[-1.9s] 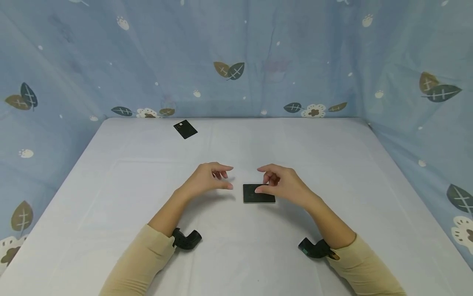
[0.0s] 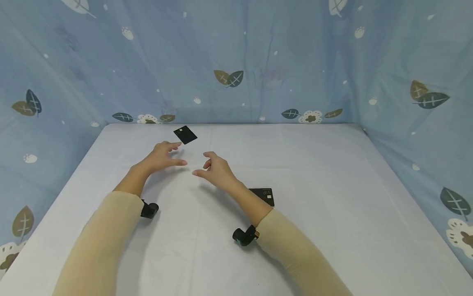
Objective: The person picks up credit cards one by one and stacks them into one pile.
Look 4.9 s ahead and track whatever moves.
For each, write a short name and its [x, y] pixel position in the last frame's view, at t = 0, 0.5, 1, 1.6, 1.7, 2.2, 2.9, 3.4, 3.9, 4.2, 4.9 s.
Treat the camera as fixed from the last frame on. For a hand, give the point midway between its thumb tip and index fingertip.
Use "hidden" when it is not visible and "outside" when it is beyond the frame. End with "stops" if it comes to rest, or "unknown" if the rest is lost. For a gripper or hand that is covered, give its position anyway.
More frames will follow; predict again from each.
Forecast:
black credit card: [186, 135] [186, 135] [186, 135] [189, 136] [189, 136] [191, 138] [192, 144] [192, 145] [191, 149] [192, 153] [191, 155]
left hand: [181, 152] [177, 143] [181, 142] [187, 145] [187, 146] [186, 146] [188, 154] [183, 148] [182, 150] [183, 152] [181, 156]
right hand: [196, 162] [198, 154] [193, 147] [192, 145] [192, 146] [194, 148] [194, 149] [195, 149] [195, 152] [195, 156] [198, 156]

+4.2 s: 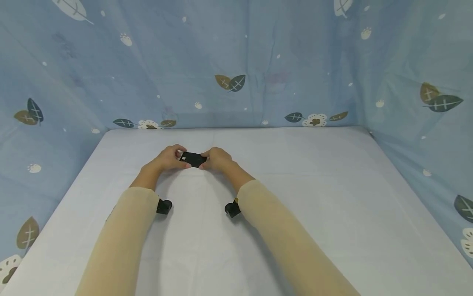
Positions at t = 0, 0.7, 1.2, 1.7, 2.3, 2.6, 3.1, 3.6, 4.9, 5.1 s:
black credit card: [193, 160] [192, 162] [193, 161] [193, 162] [194, 161] [193, 161] [193, 160] [195, 158] [213, 164] [215, 165]
left hand: [185, 158] [182, 162] [182, 161] [182, 161] [184, 160] [185, 161] [184, 162] [185, 160] [203, 167] [205, 168]
right hand: [197, 161] [199, 162] [200, 162] [200, 163] [199, 163] [198, 162] [198, 161] [200, 160] [220, 166] [223, 166]

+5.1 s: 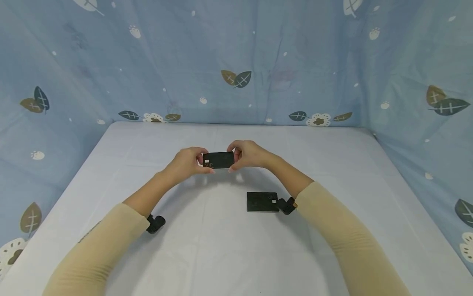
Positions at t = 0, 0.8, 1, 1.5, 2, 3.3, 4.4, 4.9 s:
black credit card: [219, 160] [229, 168] [231, 172] [239, 182] [251, 186] [265, 188] [262, 199] [262, 200]
left hand: [209, 163] [218, 172] [220, 175] [228, 186] [239, 189] [254, 191] [251, 203] [251, 205]
right hand: [226, 161] [238, 171] [241, 175] [250, 186] [262, 190] [275, 192] [271, 202] [271, 205]

